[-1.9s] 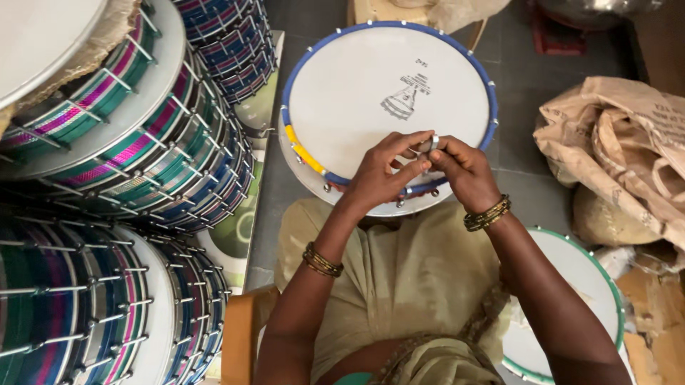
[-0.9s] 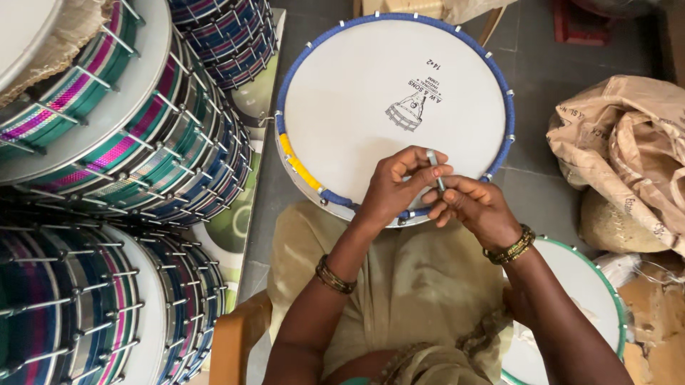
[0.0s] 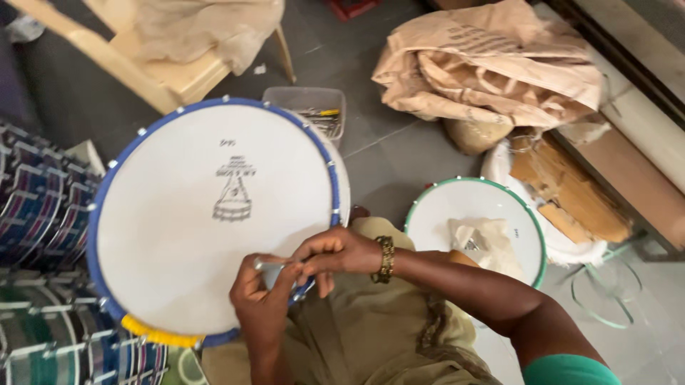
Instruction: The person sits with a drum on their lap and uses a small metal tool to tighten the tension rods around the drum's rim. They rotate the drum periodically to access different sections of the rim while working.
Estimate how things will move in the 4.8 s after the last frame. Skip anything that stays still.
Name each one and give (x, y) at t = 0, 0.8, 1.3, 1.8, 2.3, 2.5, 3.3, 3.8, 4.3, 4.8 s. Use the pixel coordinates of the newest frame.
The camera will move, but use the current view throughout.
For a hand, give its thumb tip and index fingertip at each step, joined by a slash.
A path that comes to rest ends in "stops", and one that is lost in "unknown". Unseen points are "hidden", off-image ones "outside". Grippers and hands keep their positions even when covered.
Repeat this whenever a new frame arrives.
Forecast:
hooked metal tension rod: (275, 264) (235, 287) (242, 285) (236, 277) (239, 274) (259, 264) (291, 250) stops
left hand: (294, 263)/(283, 258) (238, 276)/(236, 268) (237, 272)/(236, 264) (239, 271)/(235, 263) (250, 271)/(243, 262) (277, 265)/(265, 257) (288, 264)/(286, 248) (292, 255)/(287, 249) (284, 261)/(281, 243) (284, 257)/(285, 245)
right hand: (308, 268)/(294, 267) (276, 279)/(260, 280) (274, 276)/(264, 285) (282, 269)/(270, 273) (281, 265)/(270, 268) (297, 260)/(288, 260) (321, 252)/(321, 245) (321, 251)/(321, 244) stops

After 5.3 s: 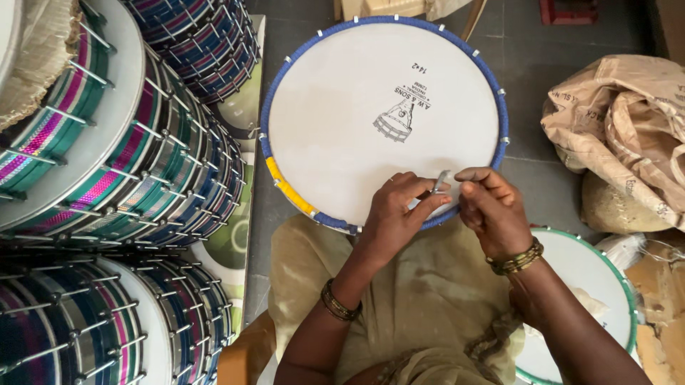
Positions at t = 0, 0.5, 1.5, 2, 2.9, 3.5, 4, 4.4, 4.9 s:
white drum with blue and yellow rim: (383, 124) (383, 124) (378, 115) (373, 115) (382, 119) (385, 116) (388, 114) stops
hooked metal tension rod: (440, 183) (454, 190) (452, 216) (443, 215) (444, 218) hidden hidden hidden hidden
left hand: (448, 200)/(444, 186) (452, 209)/(448, 203) (433, 222)/(431, 206) (431, 222)/(428, 203) (450, 222)/(444, 207) (456, 212)/(446, 205) (459, 211)/(448, 204) stops
right hand: (467, 185)/(461, 180) (463, 198)/(456, 191) (461, 224)/(460, 215) (452, 223)/(450, 214) (452, 239)/(449, 230) (443, 227)/(435, 222) (438, 223)/(433, 212) (440, 219)/(431, 209) (438, 211)/(426, 206)

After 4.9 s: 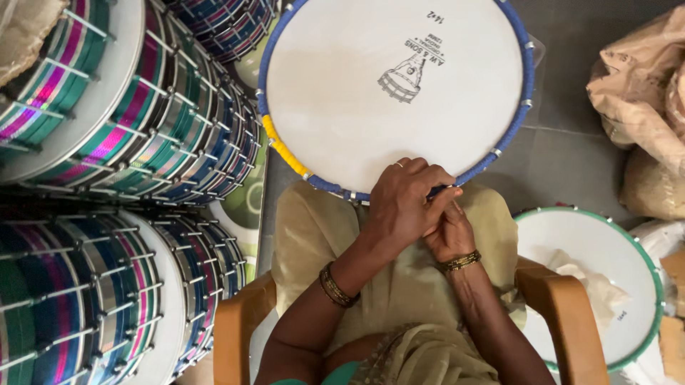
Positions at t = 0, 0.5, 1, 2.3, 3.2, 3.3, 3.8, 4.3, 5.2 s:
right hand: (445, 191)/(433, 185) (443, 192)/(429, 183) (445, 188)/(430, 199) (438, 194)/(433, 187) (459, 188)/(485, 183) (469, 186)/(490, 183) (431, 202)/(458, 190) (457, 186)/(485, 180) (451, 193)/(447, 212)

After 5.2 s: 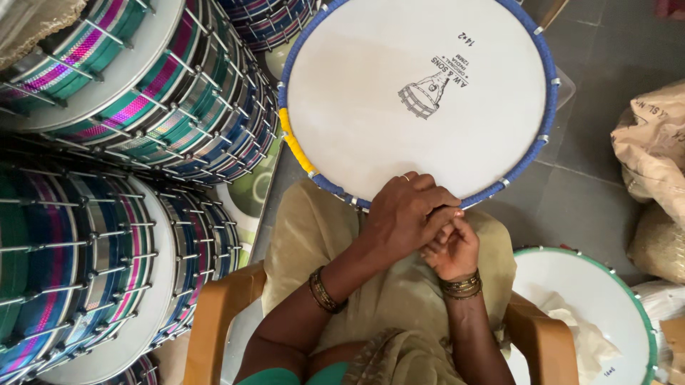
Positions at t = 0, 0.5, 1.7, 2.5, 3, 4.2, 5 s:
white drum with blue and yellow rim: (417, 96) (417, 93) (420, 120) (415, 116) (414, 116) (394, 116) (443, 108)
left hand: (456, 211)/(451, 204) (456, 211)/(448, 203) (457, 205)/(451, 197) (454, 208)/(448, 197) (422, 221)/(415, 207) (425, 232)/(420, 222) (382, 179)/(411, 163)
right hand: (458, 215)/(450, 233) (456, 214)/(450, 222) (457, 210)/(438, 227) (455, 213)/(445, 234) (432, 227)/(419, 235) (448, 221)/(435, 204) (444, 225)/(432, 230)

